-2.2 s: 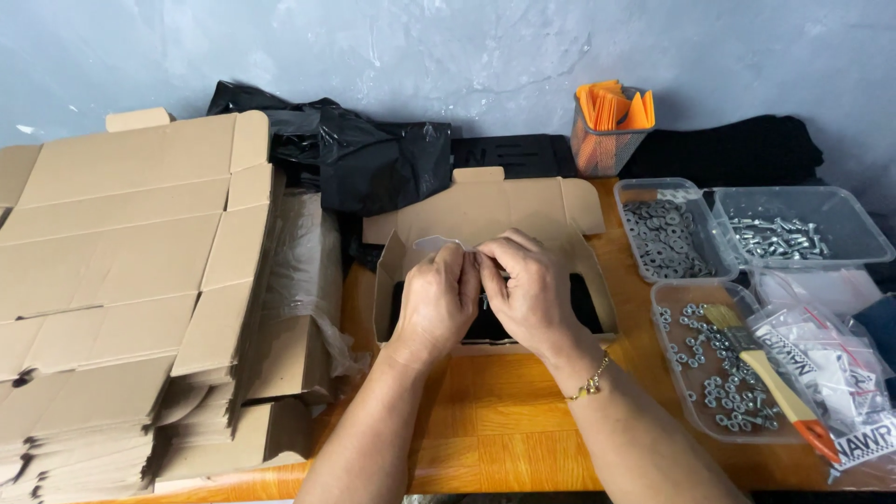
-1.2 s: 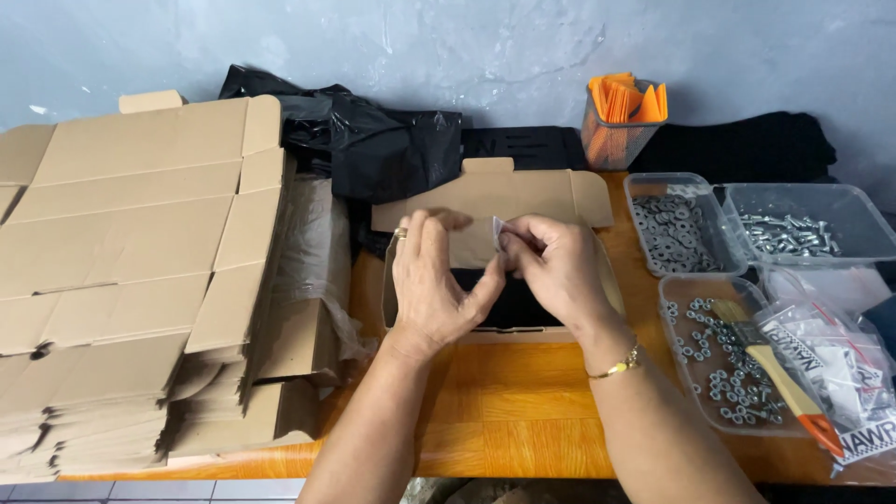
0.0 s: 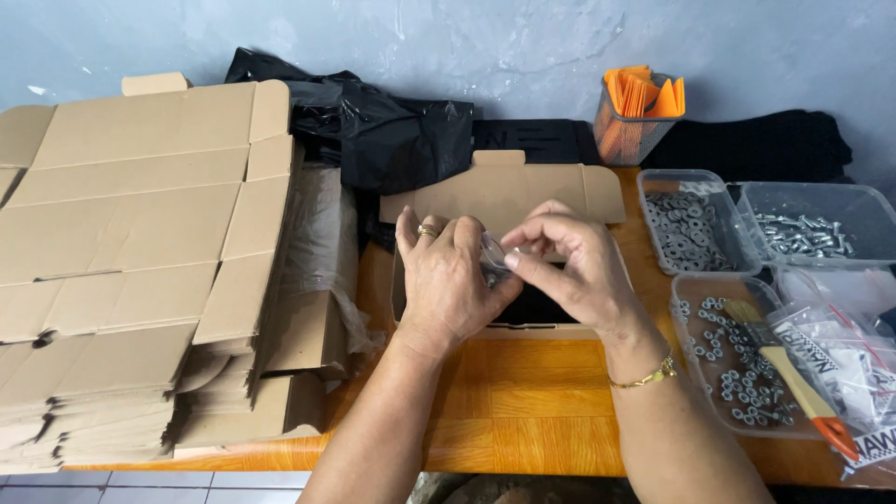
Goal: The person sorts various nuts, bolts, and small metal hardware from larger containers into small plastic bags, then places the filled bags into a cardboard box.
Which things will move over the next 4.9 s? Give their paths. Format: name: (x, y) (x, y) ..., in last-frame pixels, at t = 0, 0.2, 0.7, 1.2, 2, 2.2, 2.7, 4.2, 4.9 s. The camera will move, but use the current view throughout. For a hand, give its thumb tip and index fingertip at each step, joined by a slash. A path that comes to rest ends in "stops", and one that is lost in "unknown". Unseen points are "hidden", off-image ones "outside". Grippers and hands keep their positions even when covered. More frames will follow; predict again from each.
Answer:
small clear zip bag: (493, 259) (488, 260) (487, 258) (492, 258) (510, 220) (506, 229) (504, 231) (476, 249) (486, 256)
small silver bolt: hidden hidden hidden hidden (503, 285) (503, 285) (503, 285) hidden (489, 247)
left hand: (510, 276)/(478, 242) (496, 274)/(477, 244) (484, 277)/(477, 248) (497, 280)/(495, 233) (477, 221)/(480, 230) (476, 216)/(476, 228) (454, 209)/(466, 229) (489, 261)/(462, 229) (505, 262)/(484, 241)
right hand: (501, 261)/(505, 245) (484, 270)/(484, 261) (489, 269)/(480, 268) (476, 275)/(487, 287) (537, 208)/(523, 226) (515, 226)/(512, 236) (517, 226)/(518, 239) (489, 285)/(493, 273) (488, 253)/(487, 238)

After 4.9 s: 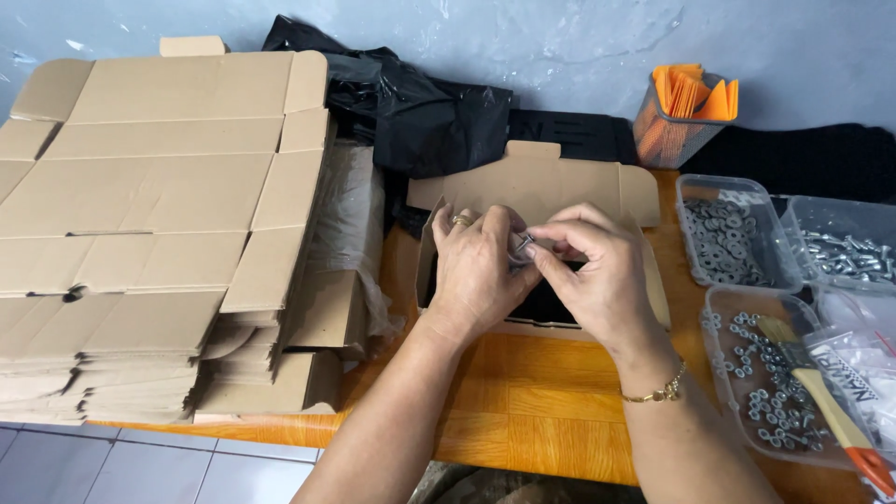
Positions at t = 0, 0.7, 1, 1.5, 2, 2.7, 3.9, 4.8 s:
small clear zip bag: (519, 249) (499, 241) (494, 236) (518, 251) (544, 255) (546, 230) (526, 255) (528, 240)
small silver bolt: hidden (522, 283) (567, 217) hidden hidden hidden hidden hidden
left hand: (538, 257)/(518, 233) (516, 243)/(489, 215) (517, 245)/(489, 217) (531, 267)/(517, 236) (551, 284)/(539, 253) (532, 247)/(529, 227) (547, 279)/(530, 225) (549, 269)/(533, 234)
right hand: (524, 246)/(525, 231) (527, 280)/(523, 275) (567, 225)/(565, 210) (525, 251)/(510, 248) (569, 226)/(556, 232) (576, 226)/(580, 220) (536, 249)/(526, 250) (533, 252)/(529, 254)

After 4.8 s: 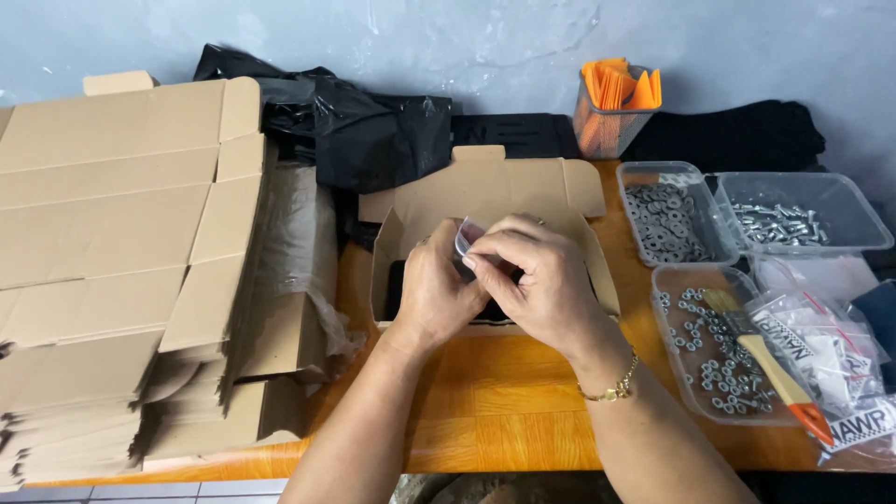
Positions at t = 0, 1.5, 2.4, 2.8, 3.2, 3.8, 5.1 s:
small clear zip bag: (469, 242) (467, 247) (476, 261) (473, 259) (479, 264) (485, 270) (485, 272)
left hand: (497, 268)/(478, 236) (502, 256)/(473, 244) (512, 273)/(479, 250) (507, 271)/(476, 252) (510, 275)/(483, 256) (515, 282)/(484, 259) (514, 282)/(483, 257)
right hand: (469, 253)/(466, 256) (816, 349)/(797, 322) (891, 360)/(879, 353) outside outside outside outside

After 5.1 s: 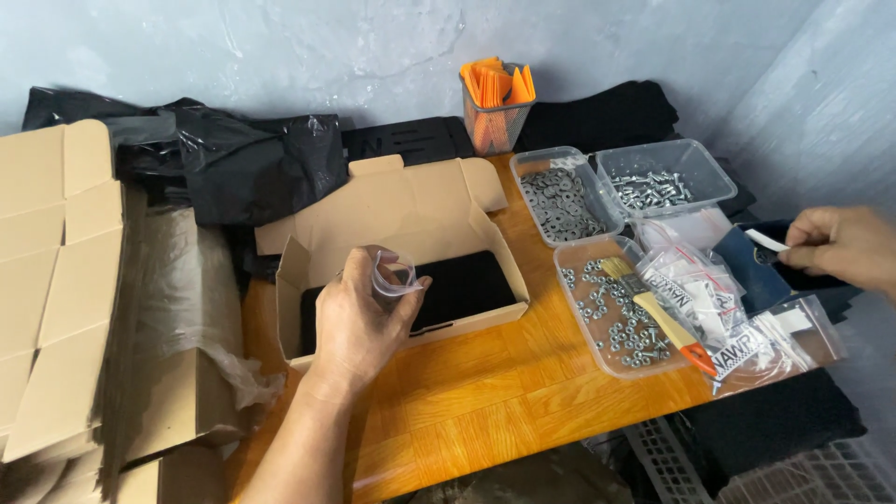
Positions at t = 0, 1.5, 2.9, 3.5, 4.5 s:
small clear zip bag: (393, 279) (397, 273) (424, 238) (415, 253) (391, 258)
white NAWRI label: (767, 242) (388, 271) (422, 241) (413, 257) (386, 264)
left hand: (423, 283)/(389, 264) (419, 279)/(380, 259) (408, 268)/(401, 251) (432, 292)/(424, 266) (410, 257)/(420, 263)
right hand: (780, 259)/(790, 256) (408, 260)/(394, 255) (447, 219)/(425, 218) (436, 245)/(417, 233) (401, 237)/(401, 228)

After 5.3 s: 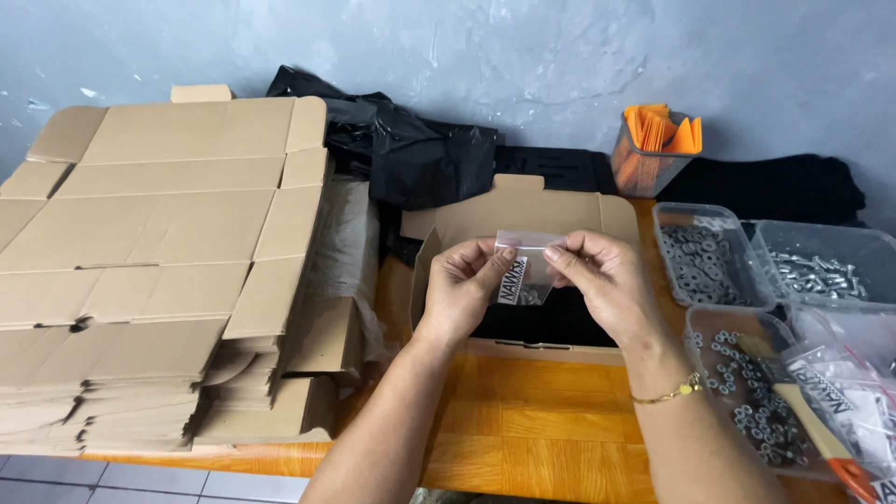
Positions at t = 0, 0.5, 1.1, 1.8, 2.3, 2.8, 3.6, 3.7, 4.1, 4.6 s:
small clear zip bag: (526, 267) (531, 277) (529, 283) (526, 288) (525, 290) (523, 293) (515, 276) (515, 278) (521, 280) (530, 281)
white NAWRI label: (511, 279) (517, 287) (518, 293) (515, 297) (515, 298) (514, 301) (499, 283) (499, 286) (505, 289) (516, 290)
left hand: (518, 246)/(520, 246) (522, 253)/(522, 259) (534, 262)/(532, 261) (524, 263)/(526, 262) (531, 269)/(531, 267) (531, 269)/(528, 272) (517, 257)/(513, 262) (516, 257)/(512, 264) (511, 252)/(518, 265) (521, 256)/(521, 265)
right hand: (547, 250)/(549, 261) (551, 255)/(553, 271) (540, 266)/(538, 271) (535, 274)/(533, 273) (534, 276)/(532, 275) (531, 272)/(528, 273) (548, 265)/(543, 273) (549, 265)/(544, 273) (542, 262)/(537, 276) (546, 262)/(544, 273)

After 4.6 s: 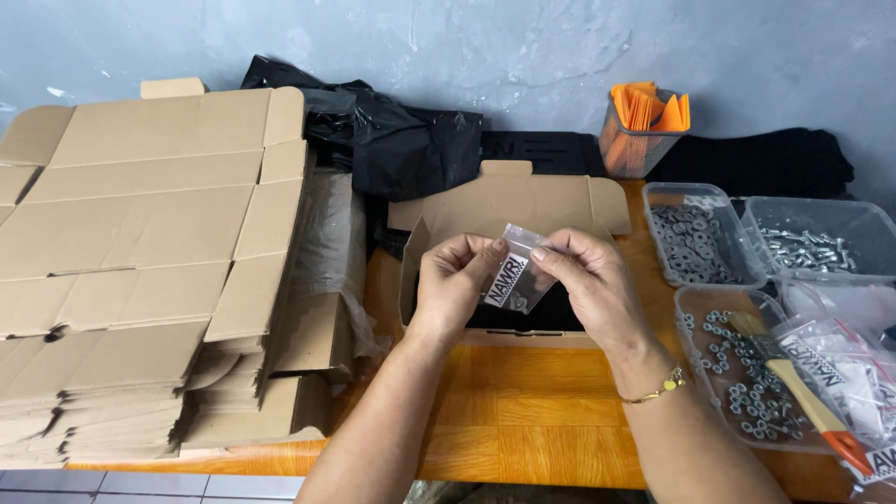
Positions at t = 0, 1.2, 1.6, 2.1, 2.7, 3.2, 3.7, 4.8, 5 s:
small clear zip bag: (519, 269) (515, 279) (509, 277) (509, 268) (531, 248) (505, 231) (542, 252) (529, 287) (532, 288)
white NAWRI label: (505, 279) (501, 284) (495, 282) (495, 276) (512, 252) (493, 239) (526, 250) (525, 277) (529, 279)
left hand: (509, 244)/(510, 253) (516, 254)/(514, 260) (507, 251)/(504, 257) (510, 239)/(508, 247) (546, 279)/(530, 275) (522, 260)/(514, 263) (525, 263)/(528, 271) (516, 290)/(523, 264) (522, 301)/(521, 285)
right hand: (535, 249)/(533, 260) (520, 262)/(518, 268) (521, 257)/(519, 260) (539, 244)/(537, 253) (543, 232)/(535, 252) (528, 255)/(527, 260) (540, 235)/(542, 229) (550, 290)/(543, 281) (553, 295)/(539, 277)

